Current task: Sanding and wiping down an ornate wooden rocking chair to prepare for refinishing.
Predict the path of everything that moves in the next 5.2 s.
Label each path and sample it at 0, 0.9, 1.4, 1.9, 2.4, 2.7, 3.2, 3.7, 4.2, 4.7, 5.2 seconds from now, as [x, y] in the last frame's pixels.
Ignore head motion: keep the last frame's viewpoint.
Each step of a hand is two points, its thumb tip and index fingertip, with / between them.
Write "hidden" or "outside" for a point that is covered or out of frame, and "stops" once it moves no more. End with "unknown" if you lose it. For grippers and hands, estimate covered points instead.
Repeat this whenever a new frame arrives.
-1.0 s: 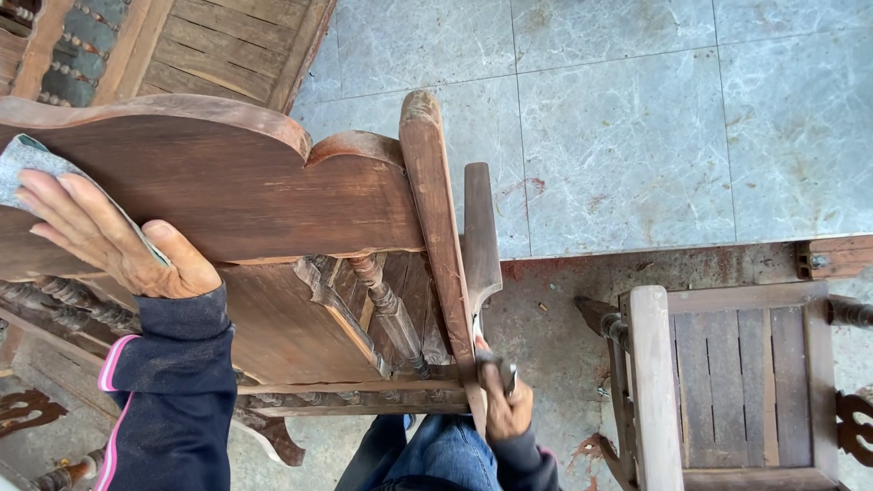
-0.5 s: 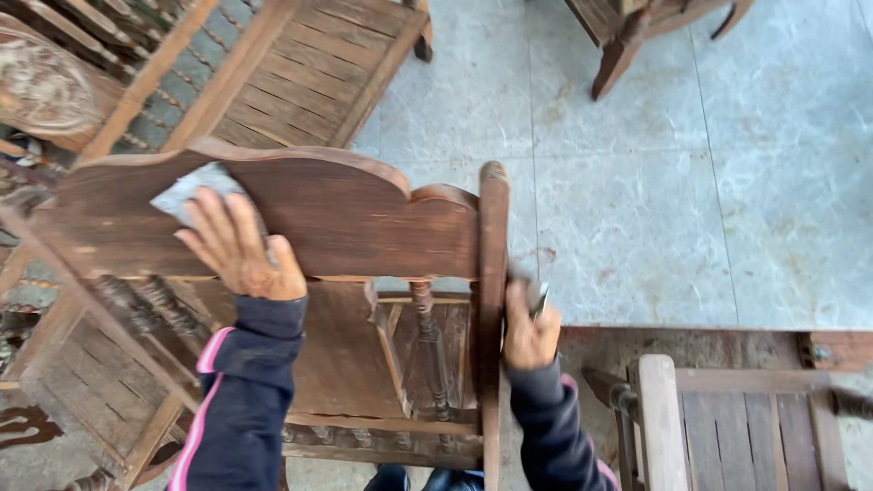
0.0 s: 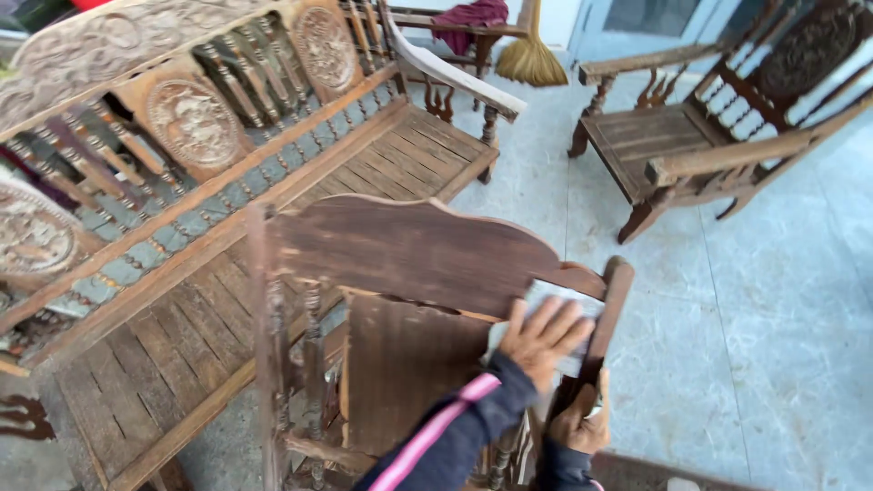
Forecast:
grey sandpaper sheet: [559, 311] [346, 244] [432, 255] [354, 234] [354, 230] [359, 228] [304, 247] [303, 259] [303, 260] [312, 263] [313, 266]
folded white sanding cloth: [595, 398] [596, 388] [593, 388] [547, 304] [561, 285] [541, 330] [530, 328] [519, 314] [520, 294] [503, 279] [535, 286]
left hand: [557, 348]/[586, 322] [386, 272]/[366, 238] [458, 298]/[463, 263] [394, 265]/[375, 231] [394, 261]/[376, 228] [397, 262]/[378, 230] [335, 282]/[327, 251] [324, 289]/[323, 263] [314, 291]/[324, 266] [313, 298]/[327, 269] [315, 301]/[327, 270]
right hand: [586, 388]/[599, 371] [573, 405]/[595, 393] [570, 407]/[590, 393] [550, 327]/[548, 296] [558, 319]/[563, 288] [528, 346]/[539, 327] [519, 356]/[526, 326] [503, 339]/[516, 312] [503, 321]/[514, 293] [488, 315]/[501, 275] [518, 309]/[536, 285]

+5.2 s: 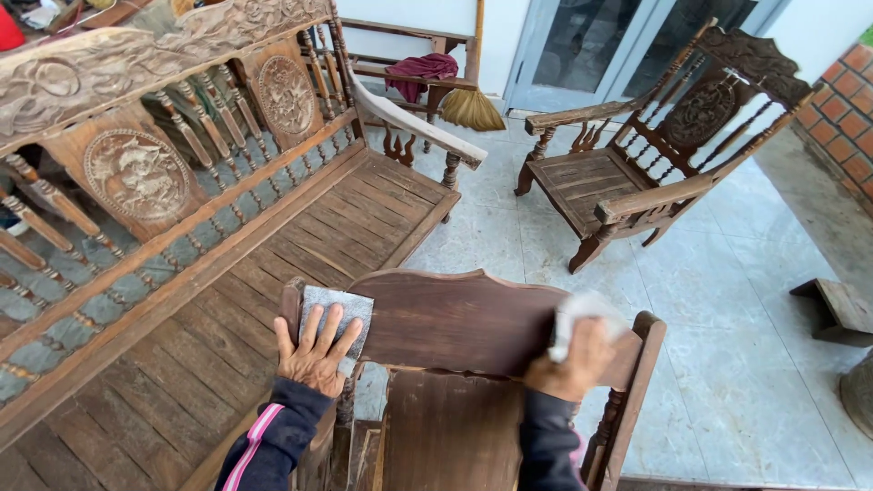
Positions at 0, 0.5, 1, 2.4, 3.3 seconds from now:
grey sandpaper sheet: [336, 318] [335, 318] [334, 314] [327, 313] [387, 306]
folded white sanding cloth: [584, 318] [615, 321] [605, 324] [544, 340] [600, 358]
left hand: [337, 357]/[357, 322] [337, 354]/[356, 321] [335, 353]/[357, 318] [335, 347]/[353, 319] [404, 341]/[401, 313]
right hand: [567, 342]/[586, 317] [585, 346]/[596, 317] [592, 350]/[603, 324] [574, 373]/[556, 337] [588, 387]/[601, 367]

